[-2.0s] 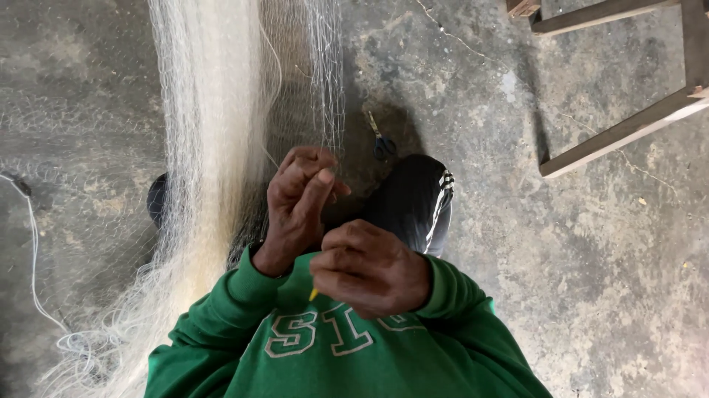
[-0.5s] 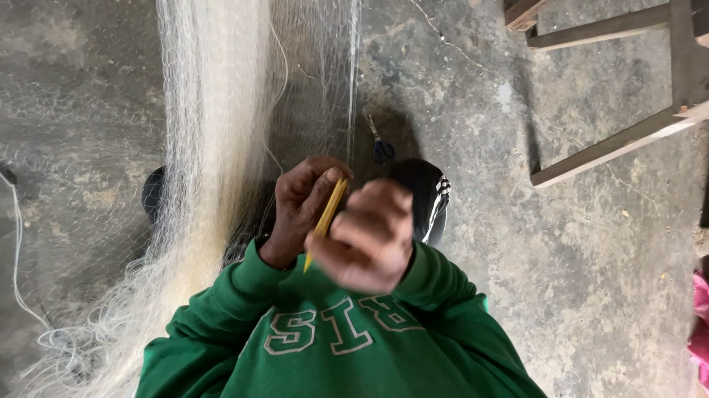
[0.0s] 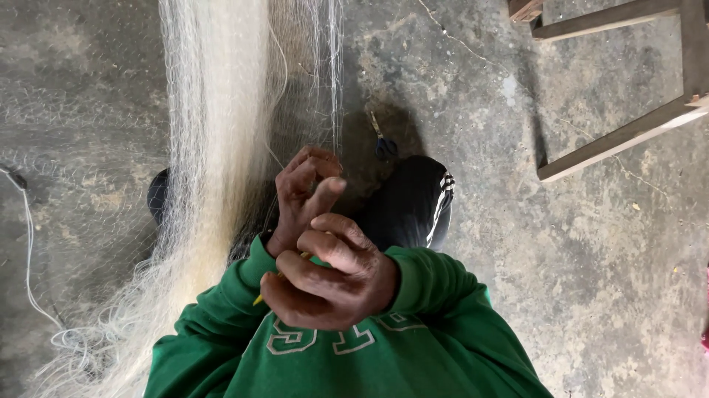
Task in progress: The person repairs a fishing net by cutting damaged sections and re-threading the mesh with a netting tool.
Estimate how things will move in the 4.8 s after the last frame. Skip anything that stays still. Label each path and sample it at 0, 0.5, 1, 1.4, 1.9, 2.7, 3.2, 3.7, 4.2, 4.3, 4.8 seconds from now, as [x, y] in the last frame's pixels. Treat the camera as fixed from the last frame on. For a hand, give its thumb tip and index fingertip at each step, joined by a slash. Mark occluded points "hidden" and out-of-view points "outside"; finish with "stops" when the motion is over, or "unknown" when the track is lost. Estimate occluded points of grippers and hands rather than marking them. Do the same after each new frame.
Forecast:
yellow netting needle: [277, 281] [347, 162] [348, 143] [329, 170] [304, 251] [345, 166] [337, 185] [315, 303] [445, 235] [441, 235] [433, 242]
white fishing net: [230, 149] [228, 151] [224, 149] [224, 151] [223, 151] [211, 150] [222, 145] [231, 138] [230, 138] stops
left hand: [344, 181]/[332, 189] [303, 153]/[344, 187] [306, 142]/[346, 187] [317, 147]/[343, 190] [319, 161]/[346, 188] [315, 180]/[331, 195] [327, 175]/[345, 186] [342, 178]/[349, 166] [336, 144]/[327, 143] [315, 139]/[308, 142] [389, 168]/[384, 164]
right hand: [283, 277]/[273, 281] [371, 167]/[356, 158] [365, 148]/[358, 140] [335, 172]/[339, 166] [292, 296]/[290, 282] [345, 168]/[351, 165] [328, 175]/[323, 191] [313, 291]/[312, 286] [443, 241]/[424, 234] [438, 241]/[420, 233] [431, 248]/[412, 242]

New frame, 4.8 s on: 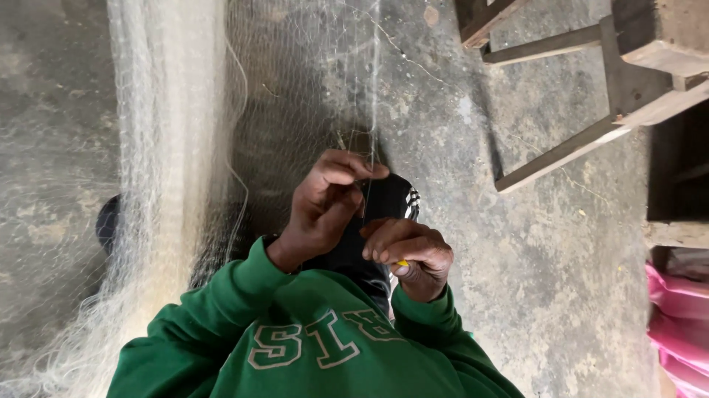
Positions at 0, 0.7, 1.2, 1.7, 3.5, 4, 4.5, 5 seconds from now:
yellow netting needle: [402, 263] [409, 211] [405, 167] [338, 149] [236, 332] [252, 341] [256, 346] [254, 383]
white fishing net: [191, 166] [185, 167] [182, 172] [176, 176] [192, 167] [197, 169] [194, 172] [202, 168]
left hand: [357, 193]/[352, 190] [358, 188]/[356, 178] [369, 201]/[378, 194] [374, 203]/[378, 192] [294, 178]/[305, 168] [266, 177]/[289, 167] [251, 182]/[276, 173] [297, 194]/[294, 174]
right hand: [400, 269]/[383, 264] [415, 220]/[398, 196] [414, 170]/[400, 154] [370, 136]/[356, 142] [234, 312]/[224, 306] [254, 338]/[253, 334] [257, 345]/[259, 348] [265, 373]/[249, 379]

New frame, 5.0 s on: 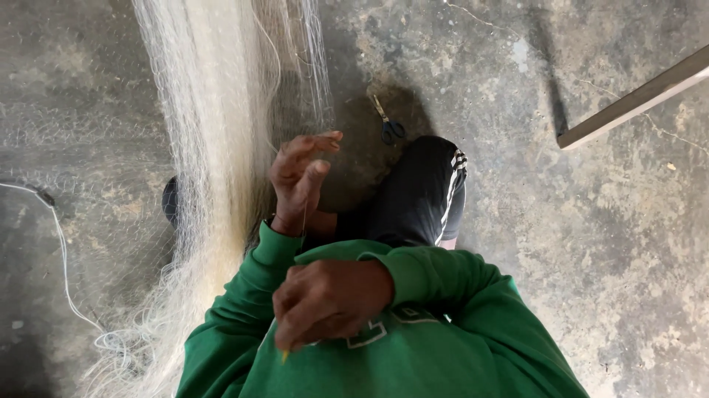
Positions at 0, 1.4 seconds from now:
yellow netting needle: [286, 353] [348, 165]
white fishing net: [224, 146] [196, 151]
left hand: [321, 166]/[317, 146] [320, 127]/[333, 137]
right hand: [296, 344]/[282, 349] [350, 183]/[344, 167]

